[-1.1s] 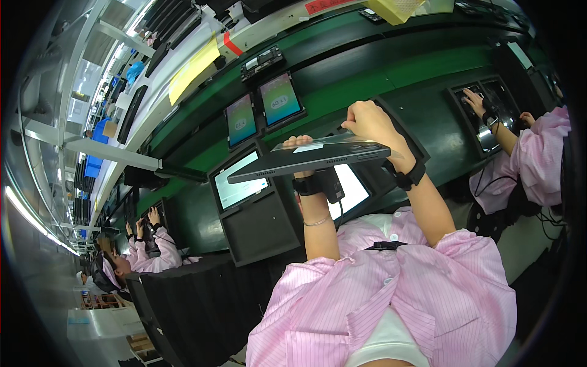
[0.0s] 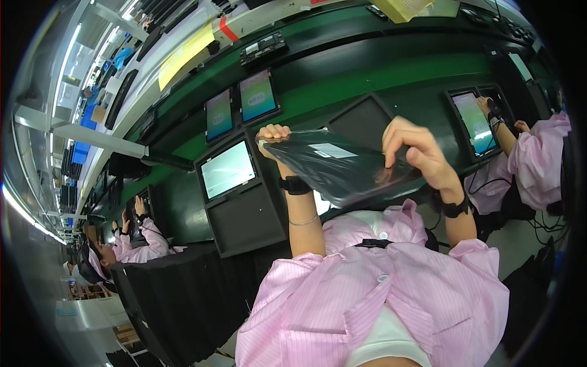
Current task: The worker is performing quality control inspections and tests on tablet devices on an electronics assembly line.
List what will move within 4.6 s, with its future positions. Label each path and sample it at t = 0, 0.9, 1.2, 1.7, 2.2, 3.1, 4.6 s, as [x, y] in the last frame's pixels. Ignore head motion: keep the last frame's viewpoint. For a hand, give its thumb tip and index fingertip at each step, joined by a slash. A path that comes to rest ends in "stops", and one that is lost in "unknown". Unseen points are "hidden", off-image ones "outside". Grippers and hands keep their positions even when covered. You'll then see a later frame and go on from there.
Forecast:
dark tablet with protective film: [341, 167] [335, 156] [329, 152] [336, 155] [333, 154] [370, 161] [382, 139]
left hand: [258, 135]/[270, 136] [286, 135]/[290, 141] [291, 135]/[296, 139] [278, 140]/[285, 142] [283, 141]/[289, 145] [318, 189]/[321, 176] [316, 191]/[298, 179]
right hand: [411, 150]/[396, 158] [401, 164]/[410, 154] [411, 163]/[407, 151] [397, 153]/[406, 146] [378, 168]/[396, 129] [429, 122]/[403, 114] [391, 125]/[391, 127]

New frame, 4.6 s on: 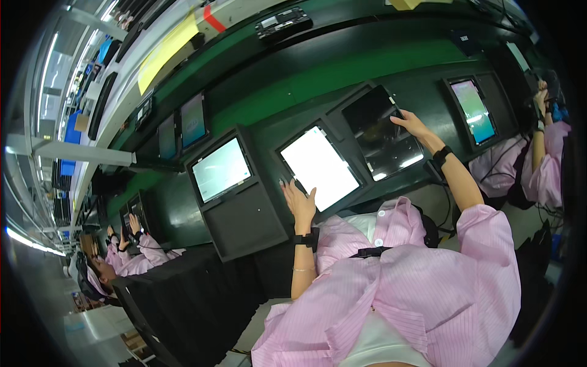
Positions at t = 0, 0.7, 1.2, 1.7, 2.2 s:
dark tablet with protective film: [319, 168] [314, 169] [300, 160] [357, 157] [365, 133]
left hand: [314, 189]/[294, 177] [319, 198]/[291, 181] [282, 176]/[259, 164] [334, 217]/[336, 180] [334, 213]/[332, 208]
right hand: [390, 118]/[390, 118] [330, 161]/[341, 149] [327, 169]/[329, 155] [391, 116]/[383, 107] [404, 116]/[393, 103]

